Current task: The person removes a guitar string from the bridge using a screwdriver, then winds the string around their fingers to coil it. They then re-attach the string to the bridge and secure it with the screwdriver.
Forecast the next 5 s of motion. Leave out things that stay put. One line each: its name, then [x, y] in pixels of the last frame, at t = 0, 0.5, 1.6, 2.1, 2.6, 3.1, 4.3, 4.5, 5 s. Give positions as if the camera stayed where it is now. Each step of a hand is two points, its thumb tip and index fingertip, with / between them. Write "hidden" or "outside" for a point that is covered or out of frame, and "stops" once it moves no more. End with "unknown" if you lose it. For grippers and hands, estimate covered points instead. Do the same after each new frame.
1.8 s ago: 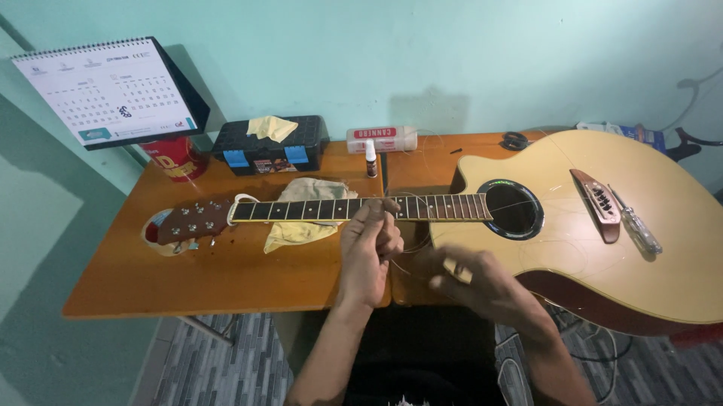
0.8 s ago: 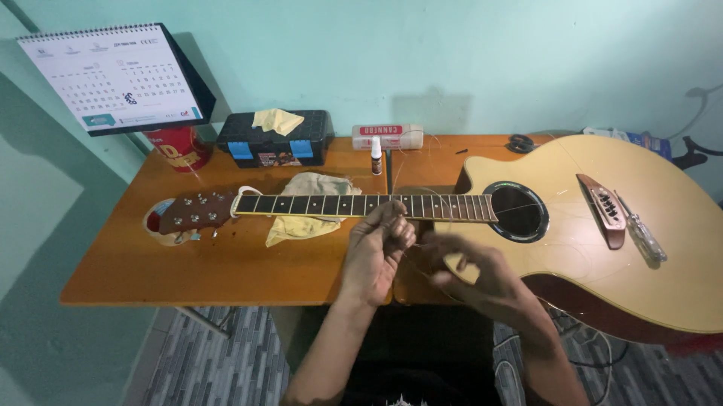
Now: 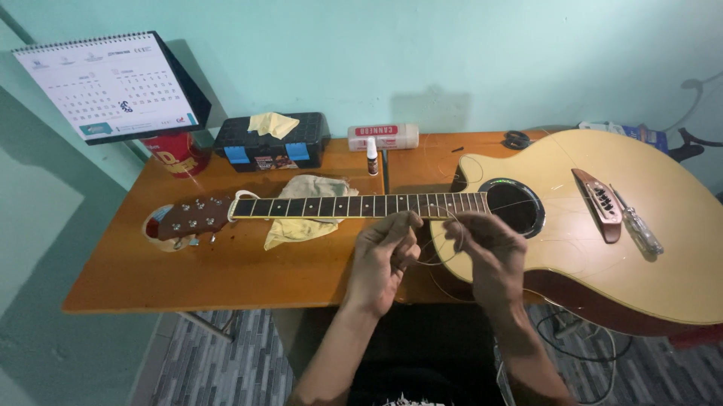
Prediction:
coiled metal guitar string: [435, 239] [434, 239] [440, 250] [437, 255] [436, 256] [427, 259] [405, 246] [416, 247] [428, 258]
left hand: [405, 220]/[421, 221] [408, 212]/[426, 218] [406, 217]/[424, 221] [407, 229]/[421, 238] [413, 229]/[420, 242] [411, 229]/[429, 235] [388, 225]/[400, 227] [388, 231]/[402, 236] [399, 241]/[418, 247]
right hand: [449, 226]/[454, 215] [441, 243]/[439, 224] [460, 234]/[472, 207] [476, 210]/[479, 204] [487, 201]/[492, 188] [445, 224]/[431, 201] [590, 213]/[477, 190] [467, 236]/[496, 222] [447, 233]/[440, 237]

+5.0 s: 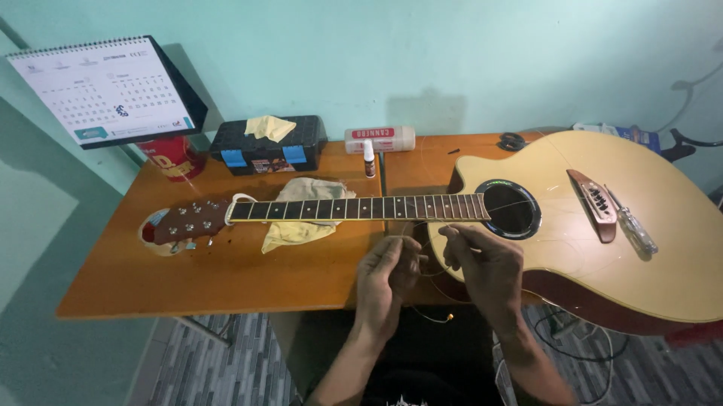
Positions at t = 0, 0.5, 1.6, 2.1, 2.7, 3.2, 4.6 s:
coiled metal guitar string: [427, 259] [428, 260] [422, 263] [428, 263] [421, 270] [436, 267] [439, 269]
left hand: [399, 243]/[417, 248] [396, 239]/[420, 251] [402, 233]/[423, 238] [393, 228]/[426, 250] [415, 231]/[420, 266] [412, 239]/[406, 250] [435, 241]/[432, 255]
right hand: [446, 233]/[439, 238] [452, 241]/[439, 238] [439, 248]/[437, 226] [447, 243]/[431, 233] [432, 253]/[407, 235] [449, 240]/[433, 220] [444, 263]/[430, 249]

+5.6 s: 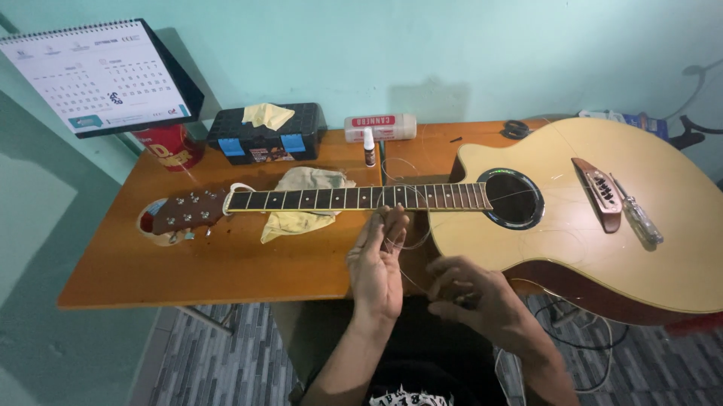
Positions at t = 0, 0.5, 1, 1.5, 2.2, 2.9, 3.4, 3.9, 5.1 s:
coiled metal guitar string: [404, 223] [410, 222] [435, 210] [393, 217] [421, 220] [435, 237] [445, 247] [431, 217] [457, 243]
left hand: [380, 224]/[386, 209] [385, 222]/[401, 213] [412, 228]/[424, 224] [406, 232]/[421, 232] [394, 227]/[400, 222] [413, 236]/[414, 232] [412, 242]/[415, 241] [400, 224]/[404, 223] [427, 237]/[434, 240]
right hand: [429, 313]/[429, 273] [421, 283]/[414, 234] [454, 213]/[440, 203] [450, 244]/[420, 257] [451, 228]/[444, 221] [464, 226]/[457, 212] [485, 224]/[470, 230] [521, 202]/[510, 204] [478, 222]/[478, 227]

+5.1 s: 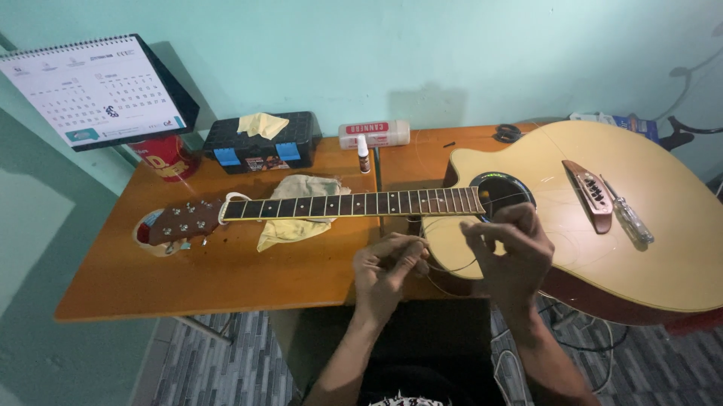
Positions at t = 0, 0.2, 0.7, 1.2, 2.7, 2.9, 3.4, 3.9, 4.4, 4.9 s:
coiled metal guitar string: [450, 246] [444, 243] [434, 240] [447, 265] [411, 293] [422, 291] [416, 295] [404, 294] [421, 299] [436, 303]
left hand: [420, 240]/[427, 243] [414, 242]/[417, 241] [398, 236]/[404, 234] [418, 250]/[421, 246] [416, 257]/[420, 249] [409, 256]/[416, 249] [409, 265]/[408, 267] [419, 270]/[412, 276] [404, 261]/[416, 257] [415, 268]/[433, 280]
right hand: [471, 225]/[471, 230] [519, 215]/[492, 207] [495, 228]/[491, 218] [428, 243]/[433, 233] [432, 261]/[426, 265] [416, 262]/[416, 257] [421, 263]/[417, 256] [422, 279]/[416, 279] [422, 260]/[418, 255] [435, 266]/[434, 264]

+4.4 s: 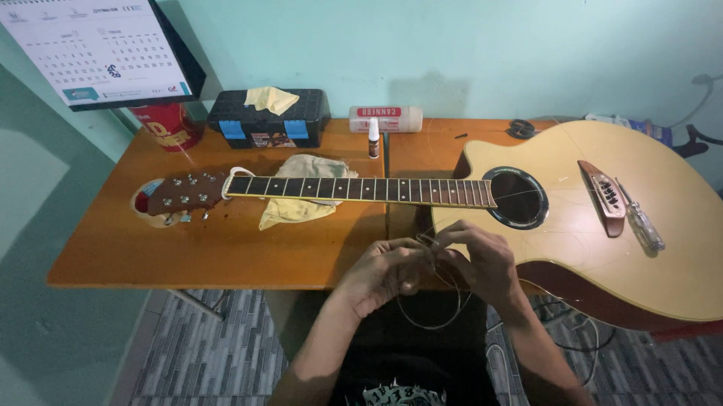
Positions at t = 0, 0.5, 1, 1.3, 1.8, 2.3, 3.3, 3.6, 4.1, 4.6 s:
coiled metal guitar string: [430, 291] [446, 297] [433, 293] [430, 288] [433, 285] [428, 288] [431, 286] [424, 290] [420, 286] [413, 279]
left hand: [416, 252]/[428, 248] [427, 259]/[445, 273] [435, 276]/[413, 287] [431, 270]/[422, 286] [422, 260]/[430, 275] [422, 258]/[423, 274] [423, 265]/[430, 281] [425, 264]/[426, 282] [422, 266]/[416, 280] [423, 268]/[422, 286]
right hand: [434, 252]/[430, 246] [447, 260]/[446, 257] [438, 260]/[438, 265] [450, 257]/[438, 267] [424, 258]/[425, 257] [428, 260]/[424, 256] [429, 263]/[429, 264] [428, 265]/[427, 263] [429, 267]/[422, 264] [435, 266]/[428, 265]

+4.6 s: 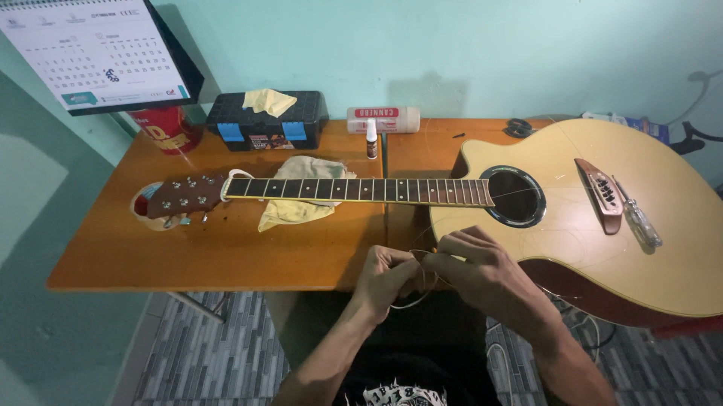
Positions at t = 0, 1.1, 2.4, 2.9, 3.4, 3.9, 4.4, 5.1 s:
coiled metal guitar string: [411, 280] [416, 296] [442, 290] [427, 303] [414, 285] [448, 288] [415, 290] [438, 282]
left hand: [421, 268]/[421, 287] [418, 259]/[408, 272] [424, 258]/[436, 259] [426, 257]/[435, 265] [421, 260]/[428, 273] [418, 248]/[434, 236] [412, 252]/[428, 259] [409, 242]/[420, 248]
right hand: [433, 266]/[426, 265] [426, 263]/[418, 257] [444, 244]/[436, 237] [443, 246]/[438, 242] [439, 253]/[435, 252] [422, 235]/[415, 230] [432, 246]/[423, 245] [428, 237]/[425, 233]

